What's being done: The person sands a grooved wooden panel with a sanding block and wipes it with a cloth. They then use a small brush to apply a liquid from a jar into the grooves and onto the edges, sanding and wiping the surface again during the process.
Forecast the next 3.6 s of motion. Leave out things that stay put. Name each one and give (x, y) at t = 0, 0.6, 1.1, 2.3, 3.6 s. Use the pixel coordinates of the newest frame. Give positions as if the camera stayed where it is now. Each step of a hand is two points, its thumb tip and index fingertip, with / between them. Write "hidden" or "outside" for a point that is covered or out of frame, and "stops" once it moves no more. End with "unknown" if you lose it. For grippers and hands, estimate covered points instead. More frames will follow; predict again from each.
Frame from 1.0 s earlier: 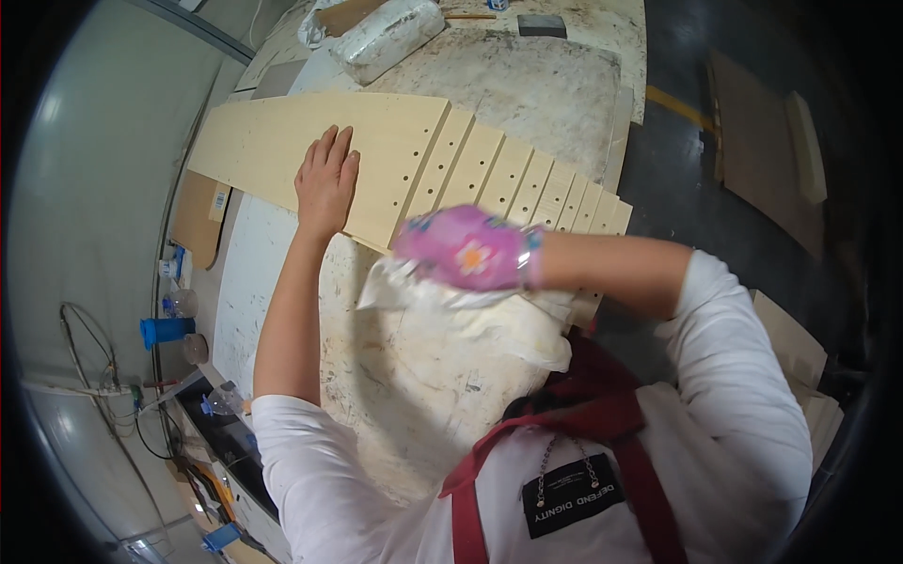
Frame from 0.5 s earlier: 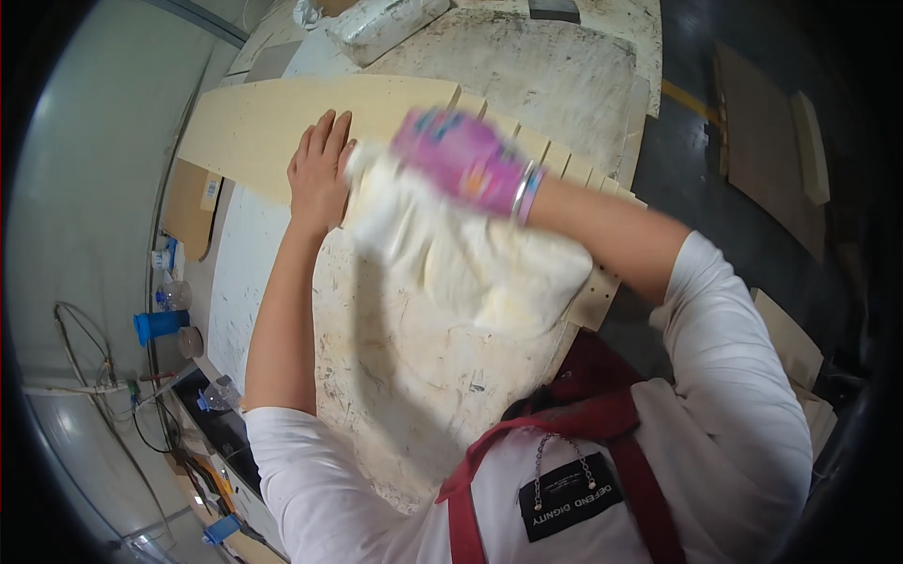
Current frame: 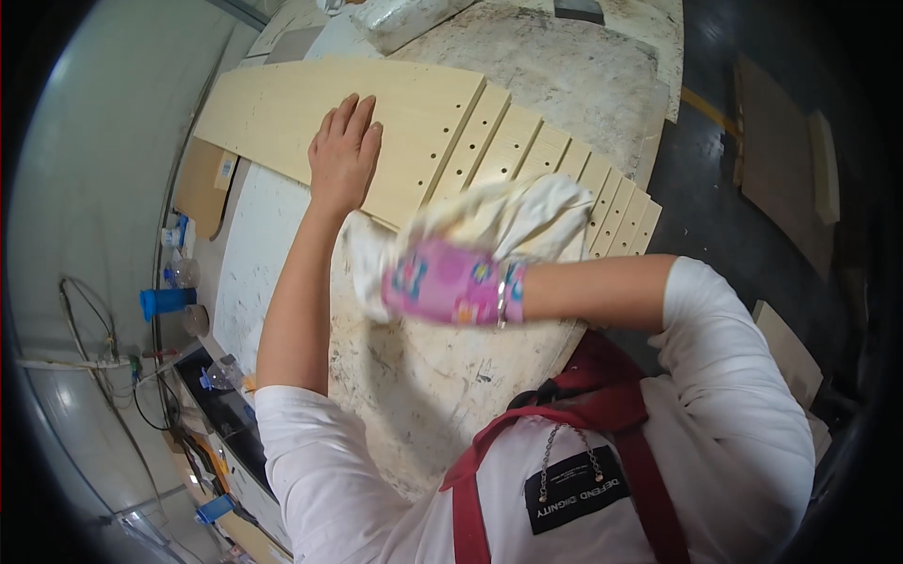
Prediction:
white wiping cloth: (487, 228) (543, 119) (522, 165) (566, 120) (565, 137)
right hand: (423, 290)/(406, 279) (523, 72)/(523, 65) (456, 213)/(445, 206) (565, 103)/(560, 92) (539, 127)/(531, 117)

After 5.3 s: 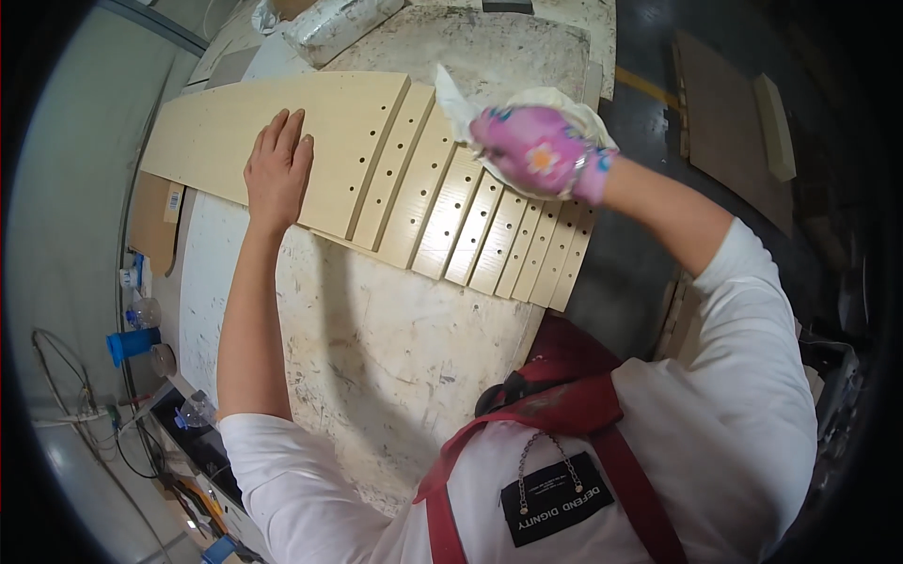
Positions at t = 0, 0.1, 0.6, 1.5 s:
white wiping cloth: (522, 138) (521, 135) (528, 133) (551, 136)
right hand: (493, 154)/(491, 144) (488, 136)/(485, 127) (509, 134)/(506, 126) (534, 111)/(530, 101)

